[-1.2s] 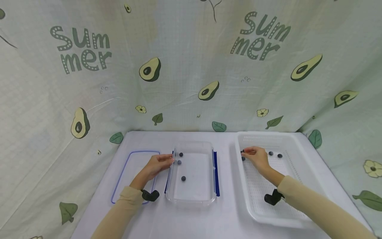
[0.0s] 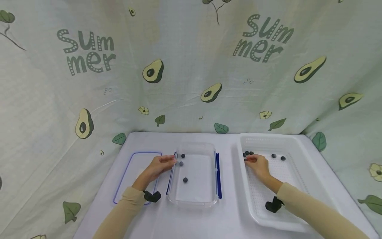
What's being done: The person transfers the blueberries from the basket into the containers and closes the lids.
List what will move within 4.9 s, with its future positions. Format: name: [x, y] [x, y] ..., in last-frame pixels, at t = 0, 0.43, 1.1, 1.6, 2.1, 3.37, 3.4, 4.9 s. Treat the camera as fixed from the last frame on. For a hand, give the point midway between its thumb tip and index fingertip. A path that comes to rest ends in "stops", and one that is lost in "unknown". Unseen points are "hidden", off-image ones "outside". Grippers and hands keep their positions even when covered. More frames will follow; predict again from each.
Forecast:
blueberry: [245, 160] [246, 158] [247, 146] [242, 138] [231, 133] [196, 140] [195, 141] [184, 151]
right hand: [249, 162] [250, 160] [251, 148] [246, 138] [234, 134] [198, 141] [197, 142] [186, 153]

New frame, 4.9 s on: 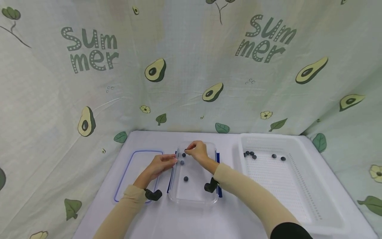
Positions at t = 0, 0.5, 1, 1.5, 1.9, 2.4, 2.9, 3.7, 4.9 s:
blueberry: [186, 150] [183, 158] stops
right hand: [187, 152] [187, 150] [189, 137] [199, 127] [209, 123] [226, 124] [244, 134] [256, 152] [258, 156]

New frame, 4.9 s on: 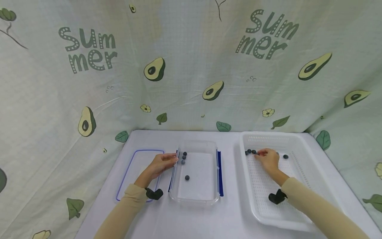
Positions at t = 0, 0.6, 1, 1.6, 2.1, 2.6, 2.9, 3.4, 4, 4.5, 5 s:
blueberry: [257, 155] [259, 146] [259, 140] [254, 134] [241, 131] [226, 130] [219, 132] [205, 138] [195, 143] [191, 145] [190, 148]
right hand: [260, 155] [263, 148] [263, 142] [258, 135] [244, 131] [229, 131] [222, 133] [207, 140] [197, 146] [192, 148] [191, 150]

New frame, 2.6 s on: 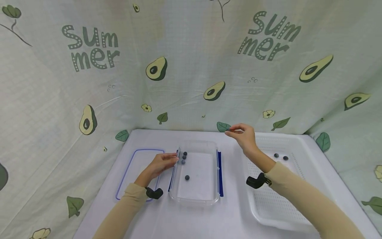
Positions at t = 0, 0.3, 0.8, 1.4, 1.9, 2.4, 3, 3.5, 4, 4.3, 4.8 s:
blueberry: [227, 130] [221, 133] [207, 138] [196, 143] [192, 145] [191, 148] [185, 166] stops
right hand: [230, 132] [223, 133] [208, 141] [197, 145] [193, 148] [192, 150] [193, 145] [199, 135] [215, 125] [226, 124] [244, 130]

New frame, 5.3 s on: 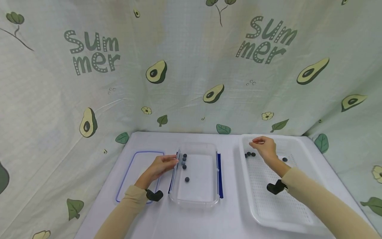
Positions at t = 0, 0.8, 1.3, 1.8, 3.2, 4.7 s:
blueberry: [253, 155] [253, 155] [252, 154] [253, 153] [250, 135] [212, 134]
right hand: [255, 143] [257, 155] [257, 156] [258, 155] [254, 136] [214, 135]

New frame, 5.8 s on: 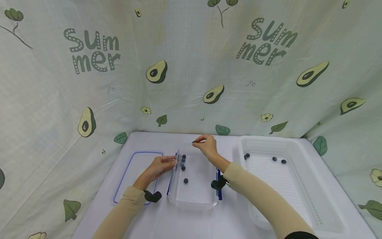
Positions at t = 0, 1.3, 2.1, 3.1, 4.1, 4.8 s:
blueberry: [194, 142] [190, 156] stops
right hand: [195, 144] [191, 150] [205, 135] [240, 129] [252, 144] [252, 154]

